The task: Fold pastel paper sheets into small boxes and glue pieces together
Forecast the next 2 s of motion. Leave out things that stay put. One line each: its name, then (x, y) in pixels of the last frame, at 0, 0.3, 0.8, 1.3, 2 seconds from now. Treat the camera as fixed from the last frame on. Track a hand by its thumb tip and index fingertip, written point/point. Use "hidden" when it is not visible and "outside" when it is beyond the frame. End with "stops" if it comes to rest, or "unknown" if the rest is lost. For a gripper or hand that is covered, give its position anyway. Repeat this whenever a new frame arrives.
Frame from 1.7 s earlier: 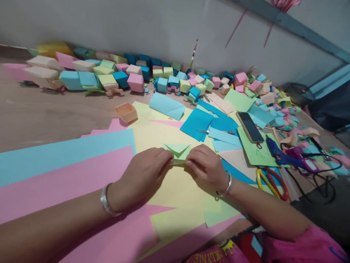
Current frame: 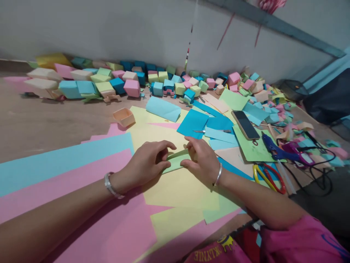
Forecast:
light green folded paper: (177, 160) (176, 161) (158, 133) (156, 134) (163, 129)
left hand: (170, 161)/(175, 150) (172, 158)/(173, 150) (146, 129)/(143, 129) (159, 139)/(151, 132) (158, 140)/(144, 125)
right hand: (183, 161)/(184, 139) (187, 160)/(185, 146) (164, 136)/(167, 138) (167, 137)/(171, 130) (174, 134)/(178, 139)

